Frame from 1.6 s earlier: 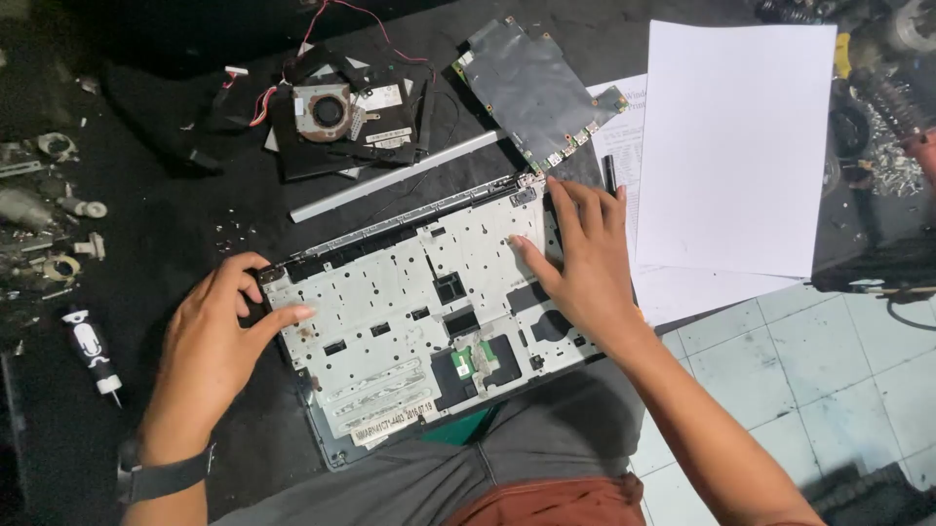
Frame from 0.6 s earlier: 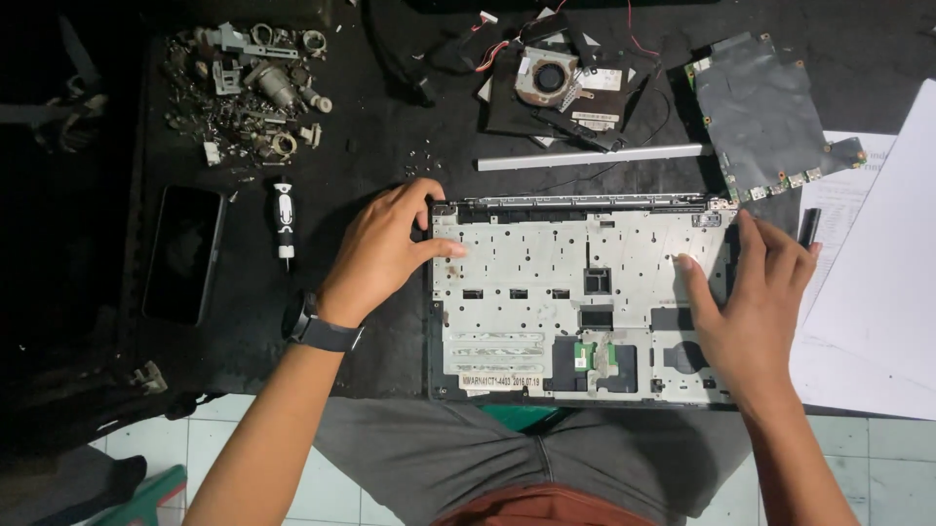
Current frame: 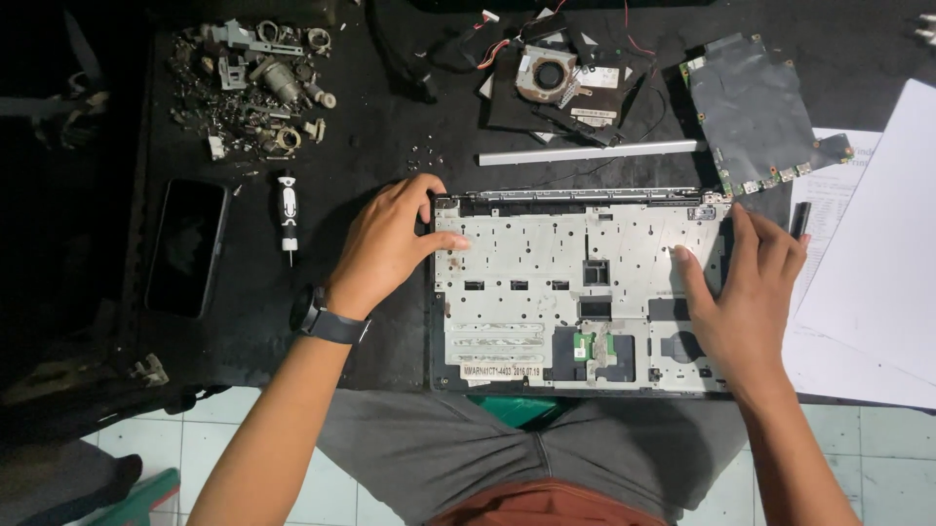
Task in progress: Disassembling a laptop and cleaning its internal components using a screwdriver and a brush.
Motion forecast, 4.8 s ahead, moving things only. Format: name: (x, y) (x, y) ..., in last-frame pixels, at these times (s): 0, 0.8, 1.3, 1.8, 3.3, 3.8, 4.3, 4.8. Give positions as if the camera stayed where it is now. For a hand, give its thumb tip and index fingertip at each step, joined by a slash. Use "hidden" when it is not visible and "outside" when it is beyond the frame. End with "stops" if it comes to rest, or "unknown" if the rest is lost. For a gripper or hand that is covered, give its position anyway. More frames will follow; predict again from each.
black precision screwdriver: (799, 231) (799, 231) (799, 231) (799, 231) (792, 268) (862, 258) (779, 336) (799, 467)
tiny screw: hidden hidden hidden hidden hidden hidden (569, 340) (607, 384)
left hand: (467, 242)/(440, 201) (464, 247)/(438, 195) (446, 247)/(429, 195) (416, 233)/(405, 212) (403, 158)/(397, 154) (392, 152)/(383, 148) (554, 332)/(564, 325) (603, 388)/(613, 381)

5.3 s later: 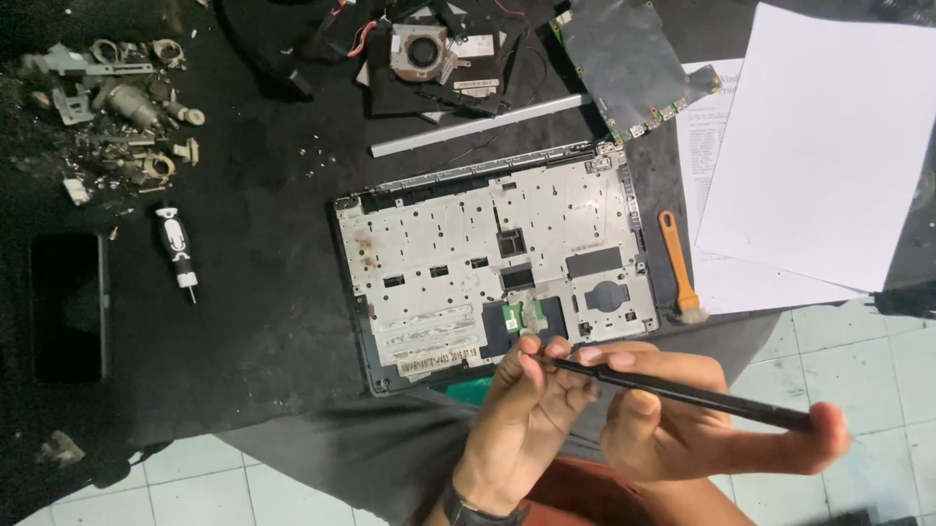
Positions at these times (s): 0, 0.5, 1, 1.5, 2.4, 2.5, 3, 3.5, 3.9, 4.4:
black precision screwdriver: (680, 393) (669, 403) (771, 299) (686, 109) (648, 118) (655, 116) (656, 116) (644, 128) (654, 110) (656, 114)
tiny screw: (532, 355) (532, 341) (635, 273) (614, 135) hidden hidden hidden hidden hidden hidden
left hand: (531, 359)/(538, 352) (538, 349)/(543, 339) (567, 363)/(566, 288) (506, 302)/(507, 238) stops
right hand: (644, 396)/(622, 360) (619, 397)/(619, 367) (688, 275)/(891, 341) (666, 121)/(758, 75) (627, 126)/(687, 89) (627, 132)/(704, 89) (652, 134)/(709, 91) (633, 133)/(687, 113) (650, 129)/(704, 77) (626, 126)/(707, 81)

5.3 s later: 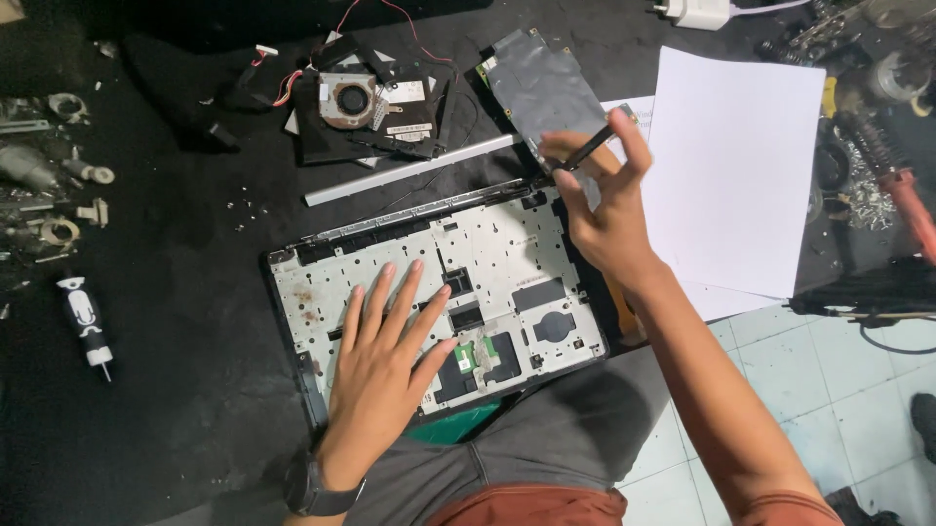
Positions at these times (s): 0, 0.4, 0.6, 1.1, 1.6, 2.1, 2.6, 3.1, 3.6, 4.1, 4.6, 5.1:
black precision screwdriver: (582, 152) (579, 162) (573, 164) (577, 173) (574, 175) (547, 286) (542, 298) (540, 298) (551, 303) (609, 501) (626, 511) (570, 420)
tiny screw: hidden hidden hidden hidden hidden hidden hidden (216, 224) (366, 333) (461, 472) (462, 475) (438, 435)
left hand: (454, 346)/(450, 286) (453, 345)/(449, 285) (454, 346)/(450, 286) (454, 345)/(450, 286) (454, 347)/(450, 285) (407, 347)/(420, 308) (224, 234)/(214, 224) (207, 228)/(199, 234) (366, 333)/(338, 323) (474, 478)/(433, 433) (481, 480)/(437, 447) (431, 451)/(412, 412)
right hand: (561, 173)/(613, 121) (560, 173)/(611, 138) (561, 177)/(600, 141) (573, 179)/(608, 164) (573, 179)/(600, 167) (530, 310)/(582, 240) (532, 318)/(574, 254) (529, 317)/(574, 252) (531, 321)/(588, 266) outside/(576, 474) outside/(577, 476) (527, 424)/(631, 407)

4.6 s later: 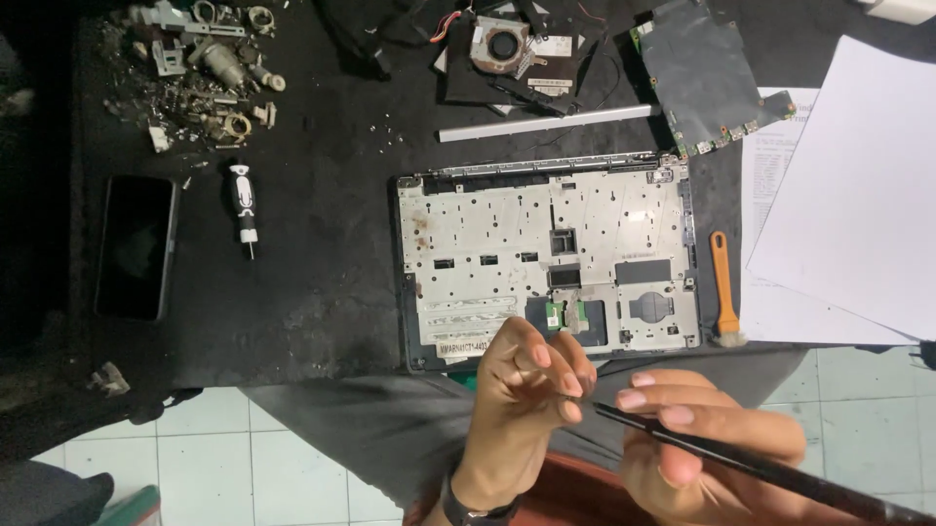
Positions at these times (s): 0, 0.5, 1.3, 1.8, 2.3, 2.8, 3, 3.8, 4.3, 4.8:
black precision screwdriver: (739, 460) (692, 366) (408, 134) (387, 165) (401, 159) (399, 152) (388, 161) (385, 155) (410, 162) (409, 161)
tiny screw: (565, 396) (541, 361) (377, 176) hidden hidden hidden hidden hidden hidden hidden
left hand: (586, 403)/(542, 368) (536, 370)/(515, 338) (502, 292)/(488, 250) (500, 292)/(484, 253) (501, 291)/(487, 243) (501, 293)/(487, 244) (499, 294)/(484, 256) (499, 294)/(487, 255) (502, 295)/(491, 265) (501, 293)/(492, 261)
right hand: (682, 469)/(682, 424) (640, 365)/(769, 363) (403, 154)/(416, 96) (409, 172)/(385, 137) (405, 183)/(401, 131) (398, 175)/(403, 120) (399, 177)/(383, 131) (395, 176)/(381, 121) (414, 184)/(412, 128) (414, 179)/(404, 121)

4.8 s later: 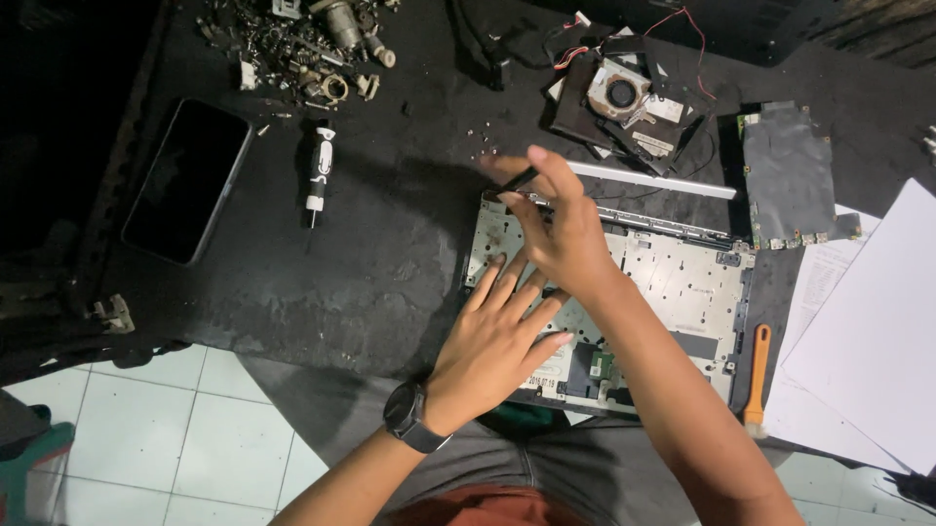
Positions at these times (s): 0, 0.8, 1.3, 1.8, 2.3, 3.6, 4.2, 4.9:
black precision screwdriver: (516, 181) (505, 182) (803, 335) (723, 358) (720, 355) hidden (427, 382) (480, 417)
small orange-handled brush: (758, 380) (758, 380) (758, 380) (758, 380) (758, 380) (758, 380) (768, 370) (589, 258)
left hand: (570, 335)/(564, 299) (566, 337)/(560, 300) (585, 343)/(593, 289) (630, 341)/(644, 277) (630, 339)/(645, 275) (532, 360)/(557, 407) (459, 372)/(466, 380) (517, 438)/(531, 372)
right hand: (508, 198)/(534, 144) (503, 195)/(515, 150) (780, 314)/(775, 317) (711, 359)/(698, 355) (695, 355)/(689, 351) (764, 425)/(784, 417) (770, 392)/(787, 404) (584, 283)/(569, 280)

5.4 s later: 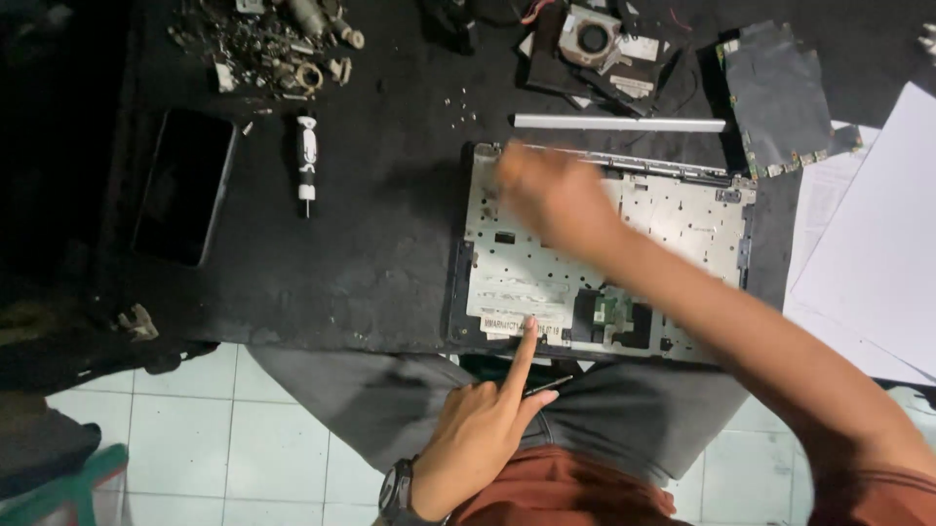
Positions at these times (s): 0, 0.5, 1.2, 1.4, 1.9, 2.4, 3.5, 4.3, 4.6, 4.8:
black precision screwdriver: (529, 393) (530, 390) (529, 391) (524, 391) (513, 392) (516, 390) (498, 384) (418, 398) stops
small orange-handled brush: (574, 190) (569, 177) (610, 169) (728, 187) (656, 170) (742, 394) (674, 399) (702, 308) (701, 259) (628, 318)
left hand: (553, 399)/(533, 321) (548, 399)/(533, 321) (548, 401)/(533, 323) (545, 398)/(528, 321) (534, 398)/(516, 321) (542, 391)/(512, 314) (527, 382)/(520, 324) (438, 371)/(434, 412) stops
right hand: (520, 171)/(502, 184) (555, 175)/(568, 182) (595, 180)/(601, 177) (707, 199)/(724, 201) (626, 189)/(634, 179) (718, 383)/(716, 407) (651, 401)/(638, 406) (665, 315)/(649, 317) (694, 259)/(684, 268) (627, 330)/(620, 347)

